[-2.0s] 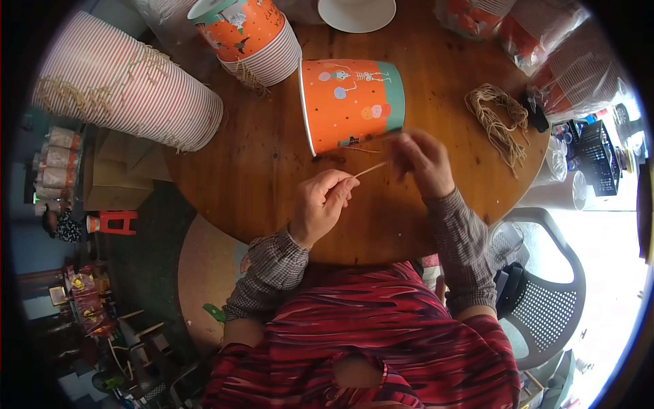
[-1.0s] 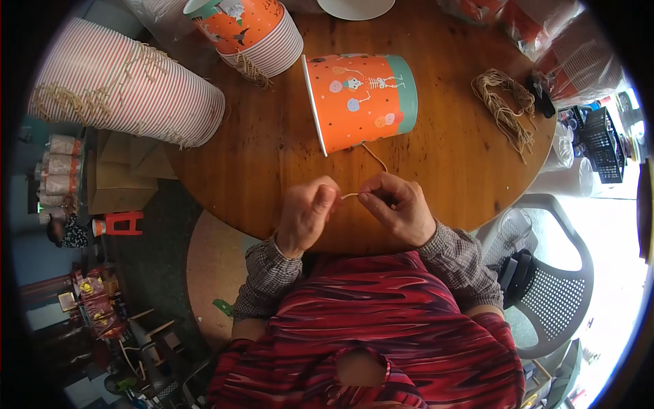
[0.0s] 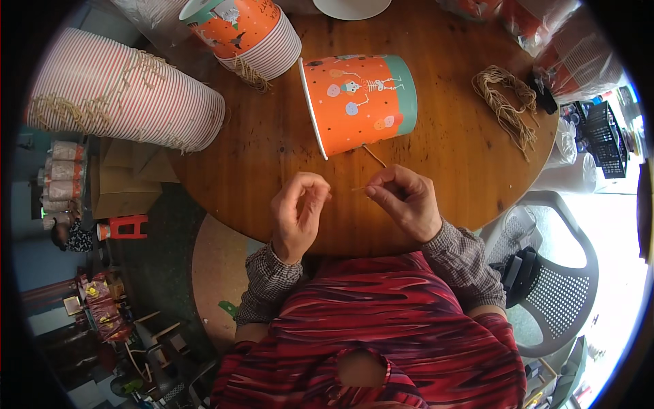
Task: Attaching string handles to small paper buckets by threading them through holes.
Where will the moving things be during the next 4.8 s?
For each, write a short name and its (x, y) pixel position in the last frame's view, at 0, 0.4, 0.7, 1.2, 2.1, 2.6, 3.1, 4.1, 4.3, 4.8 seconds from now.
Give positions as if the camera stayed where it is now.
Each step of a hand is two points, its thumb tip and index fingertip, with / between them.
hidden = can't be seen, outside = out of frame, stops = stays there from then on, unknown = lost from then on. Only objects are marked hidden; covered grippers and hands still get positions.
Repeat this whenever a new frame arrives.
orange Halloween paper bucket: (359, 103) (359, 103) (359, 103) (359, 103) (320, 53) (338, 66) (357, 70) (353, 60) stops
tan twine string: (385, 169) (387, 173) (386, 171) (383, 165) (357, 135) (305, 115) (343, 133) (365, 115) stops
left hand: (327, 187)/(323, 186) (344, 191)/(341, 200) (348, 196)/(342, 197) (324, 159)/(310, 139) (306, 107)/(301, 111) (347, 124)/(344, 119) (353, 131)/(346, 117) (359, 115)/(350, 103) (354, 115)/(345, 102) (358, 119)/(351, 108)
right hand: (371, 190)/(373, 186) (360, 204)/(361, 198) (361, 201)/(363, 194) (373, 190)/(376, 186) (408, 127)/(413, 125) (368, 126)/(370, 116) (348, 139)/(349, 131) (374, 118)/(379, 113) (372, 121)/(376, 114) (370, 119)/(374, 113)

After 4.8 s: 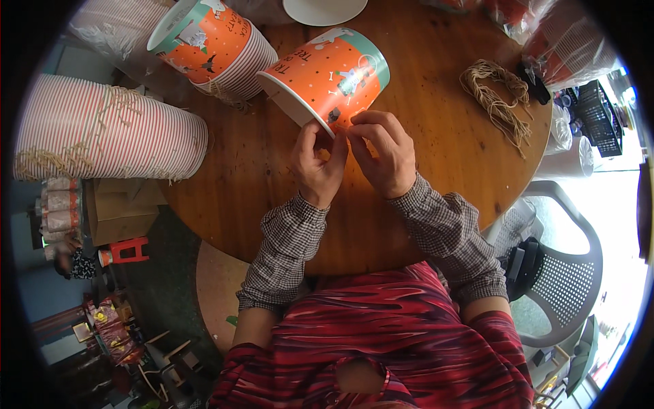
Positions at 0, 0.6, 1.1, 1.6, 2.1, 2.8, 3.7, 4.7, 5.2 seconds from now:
orange Halloween paper bucket: (325, 80) (329, 76) (301, 83) (298, 86) (296, 78) (281, 90) (290, 122) (278, 176) (290, 149)
tan twine string: (346, 133) (347, 143) (348, 144) (351, 145) (350, 142) (285, 146) (344, 150) (334, 127) (337, 118)
left hand: (343, 135)/(333, 125) (344, 138)/(340, 130) (343, 125)/(345, 121) (345, 114)/(346, 109) (346, 111)/(343, 107) (327, 114)/(329, 112) (346, 153)/(343, 149) (351, 165)/(340, 143) (333, 139)/(335, 142)
right hand: (354, 136)/(357, 130) (353, 133)/(351, 123) (355, 131)/(353, 117) (356, 124)/(357, 112) (355, 123)/(357, 115) (351, 136)/(348, 128) (345, 148)/(340, 136) (355, 136)/(351, 136) (364, 114)/(359, 116)

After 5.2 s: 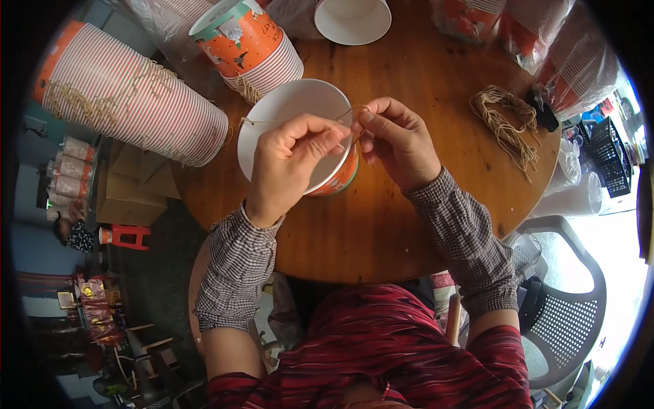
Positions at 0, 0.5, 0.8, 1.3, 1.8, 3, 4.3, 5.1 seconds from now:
orange Halloween paper bucket: (298, 136) (302, 138) (310, 137) (308, 138) (312, 137) (333, 124) (341, 123) (339, 125)
tan twine string: (345, 112) (349, 114) (353, 118) (358, 128) (359, 137) (336, 135) (346, 127) (346, 127)
left hand: (339, 129)/(341, 134) (350, 131)/(353, 139) (367, 139)/(370, 145) (355, 134)/(362, 142) (345, 164)/(340, 161) (328, 169)/(336, 162) (329, 149)/(327, 146) (331, 156)/(330, 151)
right hand: (371, 112)/(366, 115) (376, 113)/(371, 114) (363, 124)/(361, 120) (372, 125)/(360, 116) (369, 122)/(370, 116) (348, 188)/(348, 181) (353, 162)/(356, 157) (354, 159)/(356, 148)

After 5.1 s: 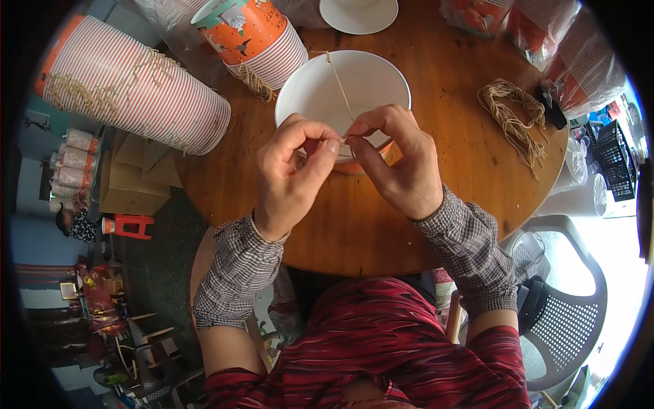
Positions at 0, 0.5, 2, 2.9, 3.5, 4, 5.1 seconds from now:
orange Halloween paper bucket: (342, 110) (342, 112) (348, 114) (328, 132) (340, 127) (340, 126) (350, 126)
tan twine string: (349, 112) (347, 113) (354, 111) (365, 107) (368, 115) (368, 114) (430, 102)
left hand: (334, 143)/(333, 138) (331, 128)/(345, 130) (343, 163)/(339, 164) (349, 161)/(347, 162) (340, 154)/(338, 156) (334, 147)/(329, 151) (349, 180)/(353, 174)
right hand: (358, 146)/(360, 135) (356, 144)/(358, 128) (366, 133)/(369, 127) (378, 115)/(379, 108) (353, 169)/(353, 151) (364, 153)/(362, 150) (448, 70)/(447, 53)

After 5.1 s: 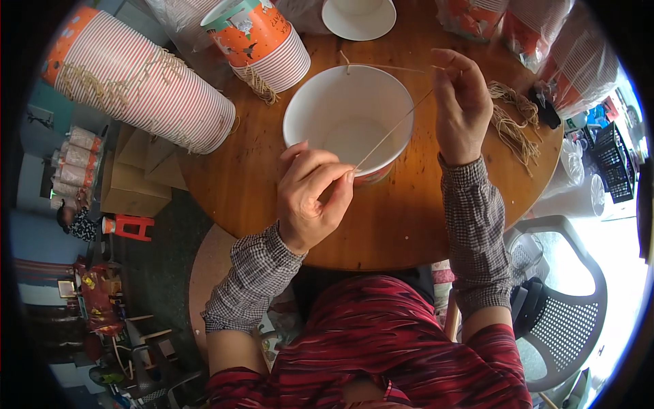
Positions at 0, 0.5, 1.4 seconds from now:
orange Halloween paper bucket: (347, 124) (351, 123) (318, 77)
tan twine string: (421, 100) (425, 106) (347, 101)
left hand: (347, 174)/(350, 168) (358, 166)/(355, 164) (336, 104)/(335, 97)
right hand: (438, 71)/(437, 55) (449, 71)/(445, 62) (395, 107)/(389, 99)

